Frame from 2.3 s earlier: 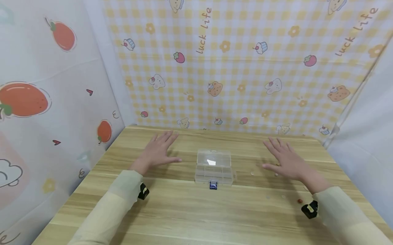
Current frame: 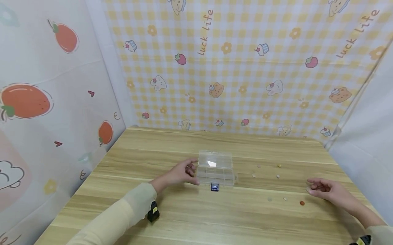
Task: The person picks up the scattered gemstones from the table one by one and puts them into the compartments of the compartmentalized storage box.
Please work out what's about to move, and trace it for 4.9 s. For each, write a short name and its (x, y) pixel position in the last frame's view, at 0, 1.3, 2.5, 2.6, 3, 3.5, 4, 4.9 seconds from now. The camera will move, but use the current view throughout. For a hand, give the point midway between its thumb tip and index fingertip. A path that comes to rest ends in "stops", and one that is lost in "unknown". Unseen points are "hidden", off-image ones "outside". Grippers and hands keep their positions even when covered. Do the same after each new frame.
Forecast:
pale translucent gemstone: (308, 189) (308, 189) (309, 190) (309, 190) (309, 189) (309, 189) (306, 186) (268, 170)
right hand: (310, 187) (306, 189) (307, 190) (307, 190) (307, 190) (307, 190) (306, 187) (266, 171)

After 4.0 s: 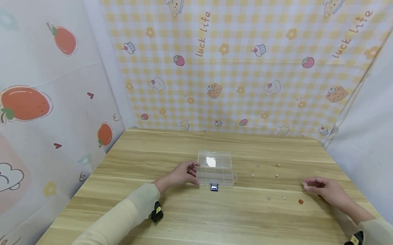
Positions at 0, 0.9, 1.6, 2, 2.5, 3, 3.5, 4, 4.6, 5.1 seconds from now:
pale translucent gemstone: (305, 184) (267, 170) (239, 166) (228, 164) (213, 163) (205, 164) (203, 166) (202, 167) (201, 169) hidden
right hand: (304, 186) (265, 171) (236, 167) (225, 165) (211, 165) (202, 166) (199, 167) (199, 169) stops

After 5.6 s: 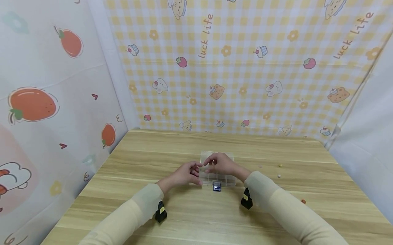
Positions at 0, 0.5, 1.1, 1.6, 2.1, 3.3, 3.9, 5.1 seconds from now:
right hand: (202, 170) (208, 166) (224, 165) (240, 166) (259, 170) (299, 187) (303, 196) (303, 203)

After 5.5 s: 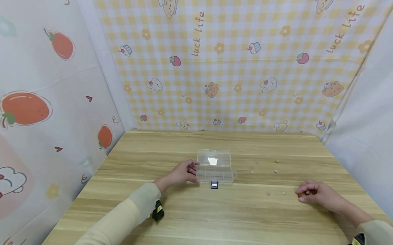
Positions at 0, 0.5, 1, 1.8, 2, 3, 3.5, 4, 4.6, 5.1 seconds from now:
red-orange gemstone: (300, 195) (300, 195) (299, 193) (279, 178) (270, 175) (237, 166) (225, 165) (216, 166) (211, 165) (209, 166)
right hand: (299, 197) (299, 198) (298, 195) (278, 180) (269, 178) (235, 168) (222, 167) (213, 168) (208, 168) (206, 168)

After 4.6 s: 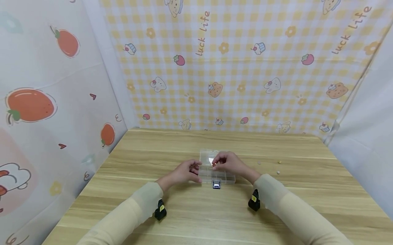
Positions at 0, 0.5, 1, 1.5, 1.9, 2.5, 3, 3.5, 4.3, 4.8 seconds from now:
right hand: (211, 168) (209, 168) (208, 169) (208, 170) (208, 170) (210, 167) (215, 165) (222, 164) (238, 165) (252, 169)

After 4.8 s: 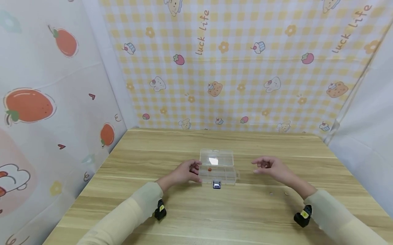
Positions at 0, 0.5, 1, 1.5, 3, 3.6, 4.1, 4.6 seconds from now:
right hand: (253, 168) (270, 175) (284, 183) (287, 189) (286, 195) (285, 196) (286, 196) (286, 192)

